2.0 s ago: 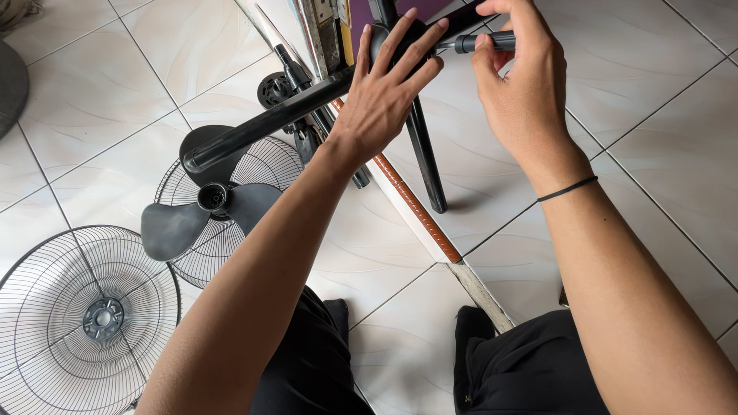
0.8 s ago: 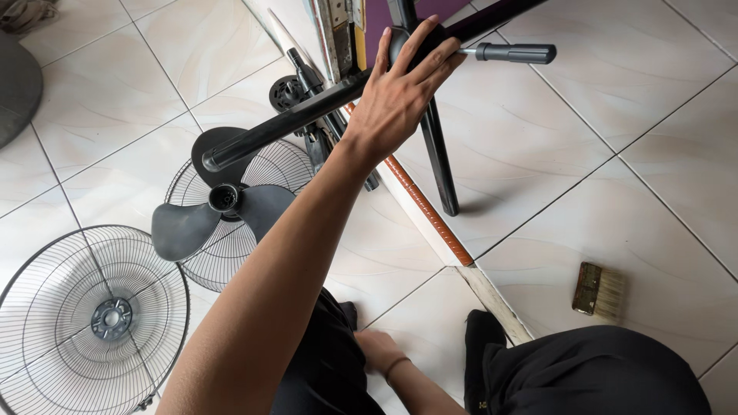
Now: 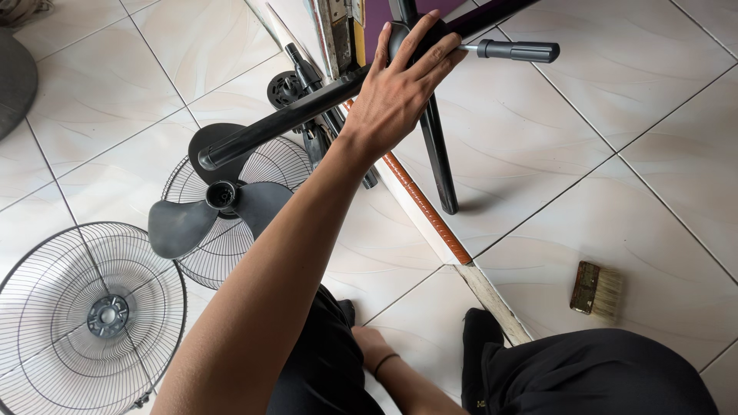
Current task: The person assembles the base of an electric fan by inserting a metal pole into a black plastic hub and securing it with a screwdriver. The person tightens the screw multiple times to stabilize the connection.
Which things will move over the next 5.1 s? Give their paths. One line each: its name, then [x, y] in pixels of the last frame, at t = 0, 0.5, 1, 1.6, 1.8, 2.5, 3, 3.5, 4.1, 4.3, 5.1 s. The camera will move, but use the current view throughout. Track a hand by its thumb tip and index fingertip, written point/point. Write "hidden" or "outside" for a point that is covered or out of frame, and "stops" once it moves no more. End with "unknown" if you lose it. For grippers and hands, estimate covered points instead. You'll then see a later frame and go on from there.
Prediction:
black cross-shaped fan base: [415, 53] [416, 53] [422, 55] [431, 62] stops
left hand: [419, 79]/[463, 48] [419, 78]/[463, 46] [426, 80]/[472, 49] [441, 94]/[436, 11] stops
right hand: [347, 346]/[354, 351] [460, 151]/[451, 161] [517, 16]/[502, 49] [509, 37]/[523, 36] [509, 45]/[520, 30] [505, 44]/[509, 40] [504, 41]/[506, 32] [505, 39]/[507, 39] [504, 41]/[502, 42] [501, 48]/[507, 32] [506, 46]/[510, 36]

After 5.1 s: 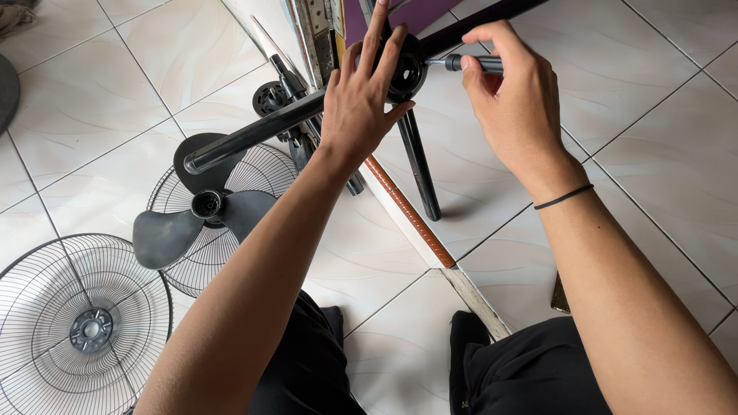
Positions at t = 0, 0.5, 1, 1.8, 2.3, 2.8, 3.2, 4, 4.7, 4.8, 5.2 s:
right hand: [465, 58]/[468, 48] [465, 54]/[464, 45] [467, 59]/[472, 64] [469, 53]/[468, 56] [467, 55]/[462, 60] [462, 57]/[466, 48] [460, 62]/[461, 60] [461, 63]/[463, 59] [459, 68]/[464, 55] [462, 68]/[466, 66] [459, 61]/[465, 47]

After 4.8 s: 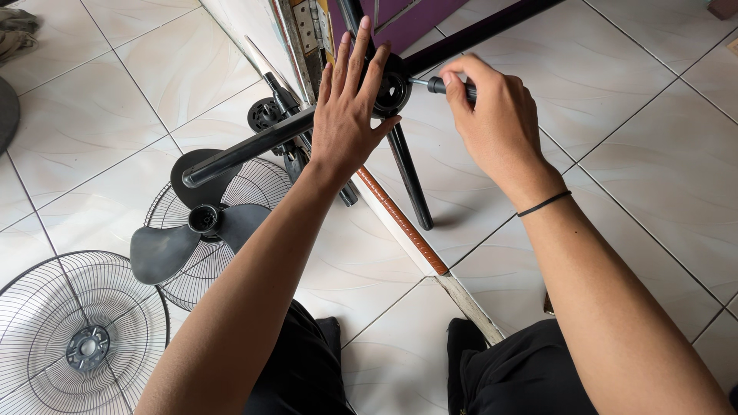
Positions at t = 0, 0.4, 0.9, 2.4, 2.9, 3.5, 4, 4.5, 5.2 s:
right hand: [445, 80]/[450, 78] [442, 74]/[447, 61] [442, 74]/[443, 66] [443, 76]/[448, 54] [438, 75]/[442, 69] [440, 76]/[442, 68] [439, 80]/[443, 72] [437, 81]/[438, 69] [431, 83]/[438, 67]

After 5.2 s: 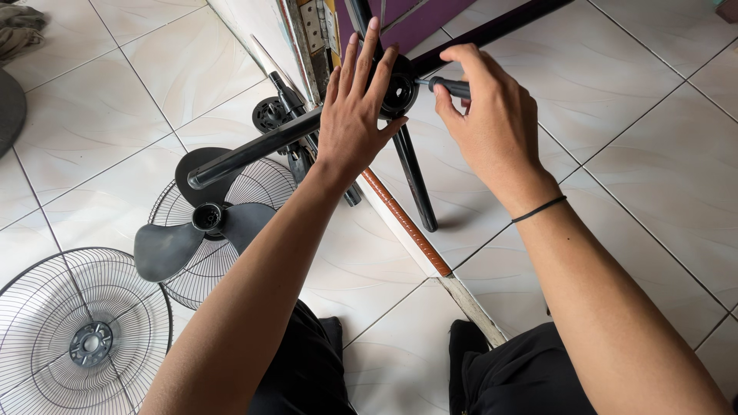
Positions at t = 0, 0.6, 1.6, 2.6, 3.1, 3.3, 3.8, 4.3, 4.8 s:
right hand: [439, 85]/[446, 69] [444, 76]/[447, 65] [439, 78]/[438, 72] [441, 85]/[443, 77] [439, 80]/[444, 73] [441, 78]/[444, 74] [445, 84]/[450, 83] [446, 80]/[448, 87] [440, 77]/[444, 71]

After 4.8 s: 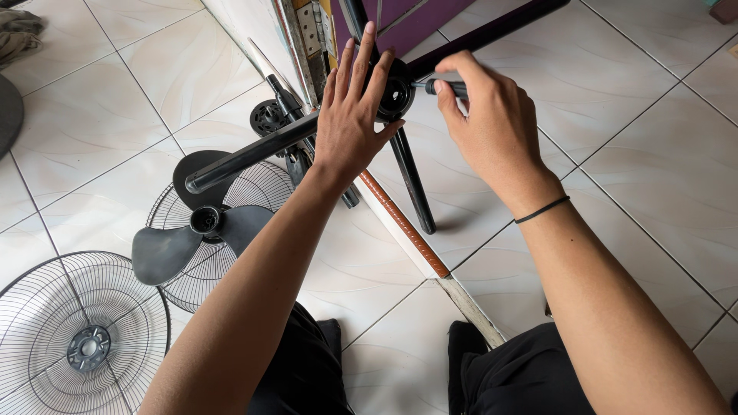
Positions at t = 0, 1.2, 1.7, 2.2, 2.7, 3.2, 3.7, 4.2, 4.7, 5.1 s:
right hand: [439, 79]/[443, 74] [445, 82]/[446, 73] [442, 88]/[446, 76] [441, 88]/[442, 83] [442, 86]/[445, 84] [442, 87]/[444, 90] [437, 91]/[438, 80] [438, 86]/[442, 70] [439, 90]/[442, 76] [445, 92]/[446, 86]

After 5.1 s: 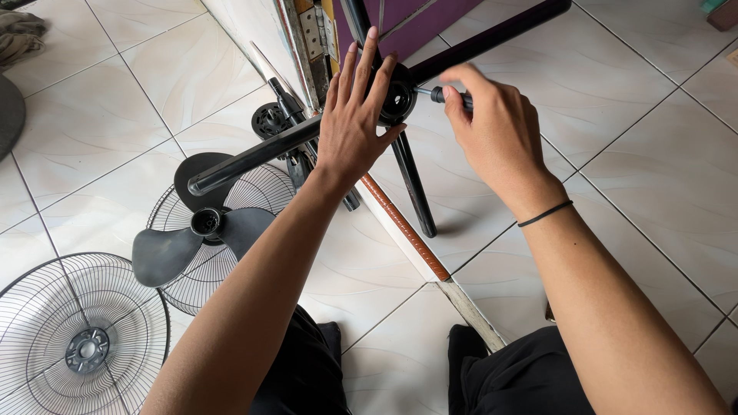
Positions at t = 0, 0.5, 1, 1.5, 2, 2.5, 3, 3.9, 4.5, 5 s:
left hand: [405, 128]/[392, 55] [388, 117]/[426, 97] [399, 116]/[426, 84] [402, 111]/[427, 84] [402, 108]/[428, 79] [402, 108]/[429, 81] [403, 112]/[431, 82] [409, 127]/[402, 53] [410, 129]/[396, 54] [409, 131]/[395, 54]
right hand: [446, 93]/[448, 88] [438, 95]/[445, 71] [370, 258]/[382, 264] outside outside outside/[297, 403] [432, 81]/[454, 55] [454, 84]/[457, 85] stops

